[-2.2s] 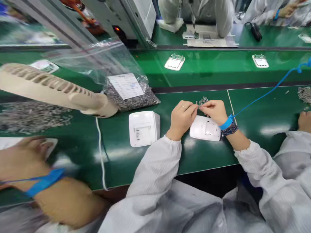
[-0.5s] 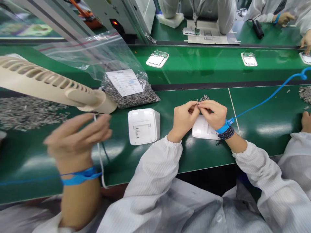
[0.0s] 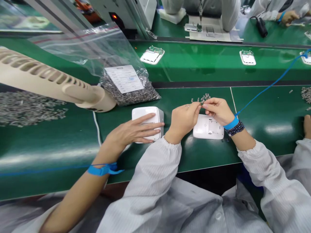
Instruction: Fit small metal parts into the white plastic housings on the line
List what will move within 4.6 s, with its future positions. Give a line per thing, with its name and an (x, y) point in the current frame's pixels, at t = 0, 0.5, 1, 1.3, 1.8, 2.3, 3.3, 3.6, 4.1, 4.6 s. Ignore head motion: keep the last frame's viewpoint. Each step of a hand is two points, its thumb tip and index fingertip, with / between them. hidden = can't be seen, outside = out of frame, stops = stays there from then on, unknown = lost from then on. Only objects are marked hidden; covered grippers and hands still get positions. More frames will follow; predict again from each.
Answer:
small metal part: (202, 104) (201, 106) (201, 108) (203, 109) (205, 105) (218, 118) hidden hidden hidden hidden
left hand: (197, 108)/(200, 107) (197, 108)/(197, 113) (196, 108)/(196, 114) (199, 109)/(197, 116) (190, 105)/(192, 112) (180, 106)/(177, 110) (207, 120)/(210, 114) (207, 120)/(210, 114) (207, 121)/(210, 115) (212, 128)/(211, 110)
right hand: (200, 106)/(203, 106) (199, 109)/(201, 107) (200, 109)/(202, 109) (201, 109)/(204, 109) (205, 104)/(203, 105) (217, 118)/(216, 119) (211, 120)/(209, 121) (212, 123)/(209, 123) (212, 124)/(210, 124) (225, 115)/(219, 114)

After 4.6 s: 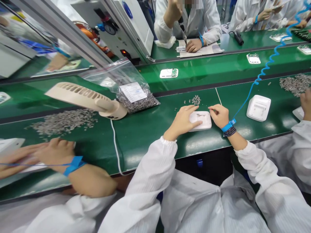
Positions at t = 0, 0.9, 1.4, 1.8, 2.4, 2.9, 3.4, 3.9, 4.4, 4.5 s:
white plastic housing: (200, 120) (126, 129) (123, 130) stops
white plastic housing: (259, 107) (259, 107) (211, 116) (190, 124) (192, 124) (190, 121) stops
left hand: (201, 121)/(199, 107) (131, 132)/(118, 124) (177, 111)/(175, 109) (175, 108)/(176, 110) (187, 107)/(189, 110) (185, 116)/(189, 109) (185, 116)/(187, 108) (187, 115)/(188, 110) stops
right hand: (211, 110)/(206, 110) (242, 100)/(251, 89) (211, 123)/(208, 104) (184, 125)/(179, 112) (188, 108)/(189, 107) (191, 110)/(189, 111) (189, 114)/(189, 116) stops

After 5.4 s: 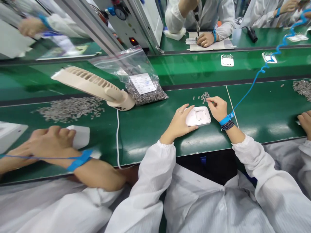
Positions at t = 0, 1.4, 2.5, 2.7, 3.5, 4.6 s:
white plastic housing: (198, 116) (126, 121) stops
white plastic housing: hidden (276, 122) (197, 123) (199, 123) stops
left hand: (198, 126)/(193, 105) (163, 117)/(147, 106) (196, 120)/(197, 109) (192, 116)/(195, 110) (189, 116)/(194, 111) (198, 115)/(201, 106)
right hand: (209, 101)/(205, 101) (289, 112)/(289, 108) (198, 131)/(189, 113) (208, 103)/(205, 98) (194, 96)/(193, 96) (202, 116)/(201, 118)

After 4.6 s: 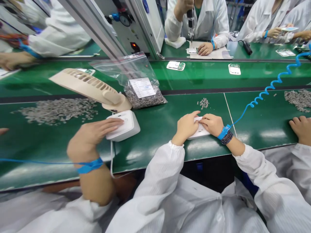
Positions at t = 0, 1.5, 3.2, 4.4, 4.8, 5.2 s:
white plastic housing: (199, 127) (199, 127) (195, 133) (167, 127) (135, 123) (132, 123)
white plastic housing: hidden hidden (263, 118) (263, 118) (253, 117) (196, 128)
left hand: (196, 121)/(200, 112) (196, 122)/(201, 113) (192, 148)/(182, 124) (169, 137)/(154, 124) (144, 129)/(121, 124) (143, 131)/(125, 122)

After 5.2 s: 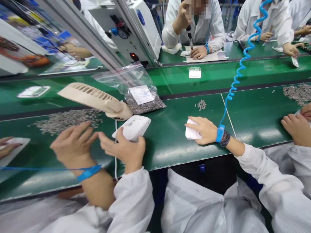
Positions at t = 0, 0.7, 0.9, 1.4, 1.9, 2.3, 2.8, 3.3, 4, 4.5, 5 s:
white plastic housing: (133, 128) (65, 160) stops
white plastic housing: (194, 130) (197, 129) (197, 128) (193, 125) (192, 125) (191, 126) (190, 126) (190, 126) (193, 141) (191, 143) (155, 124)
left hand: (144, 135)/(127, 128) (195, 129)/(197, 123) (196, 127)/(199, 120) (190, 123)/(192, 114) (189, 121)/(191, 114) (189, 120)/(191, 115) (189, 121)/(191, 116) (189, 138)/(183, 119) (181, 157)/(184, 129) (176, 160)/(182, 129) (161, 129)/(144, 126)
right hand: (195, 141)/(184, 127) (195, 107)/(195, 107) (196, 107)/(196, 108) (193, 119)/(189, 121) (192, 119)/(191, 122) (193, 120)/(193, 122) (193, 123)/(193, 124) (201, 113)/(197, 113) (204, 109)/(201, 109) stops

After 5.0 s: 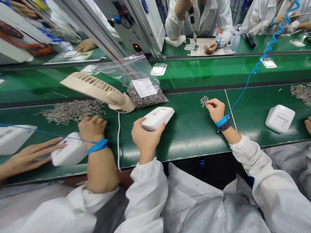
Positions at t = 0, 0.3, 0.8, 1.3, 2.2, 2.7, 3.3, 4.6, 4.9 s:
white plastic housing: (157, 118) (141, 121) (138, 122) stops
white plastic housing: (280, 119) (280, 119) (280, 119) (259, 112) (205, 122) stops
left hand: (163, 123)/(146, 119) (150, 126)/(131, 125) (192, 121)/(189, 110) (203, 105)/(204, 104) (195, 102)/(194, 104) (203, 107)/(203, 111) (204, 120)/(211, 106) (204, 127)/(204, 111) (204, 135)/(208, 115)
right hand: (207, 104)/(205, 104) (206, 105)/(203, 105) (248, 105)/(249, 99) (254, 117)/(265, 104) (201, 101)/(202, 98) (201, 106)/(200, 107) (207, 117)/(205, 119) (213, 113)/(209, 112) (213, 112)/(210, 109)

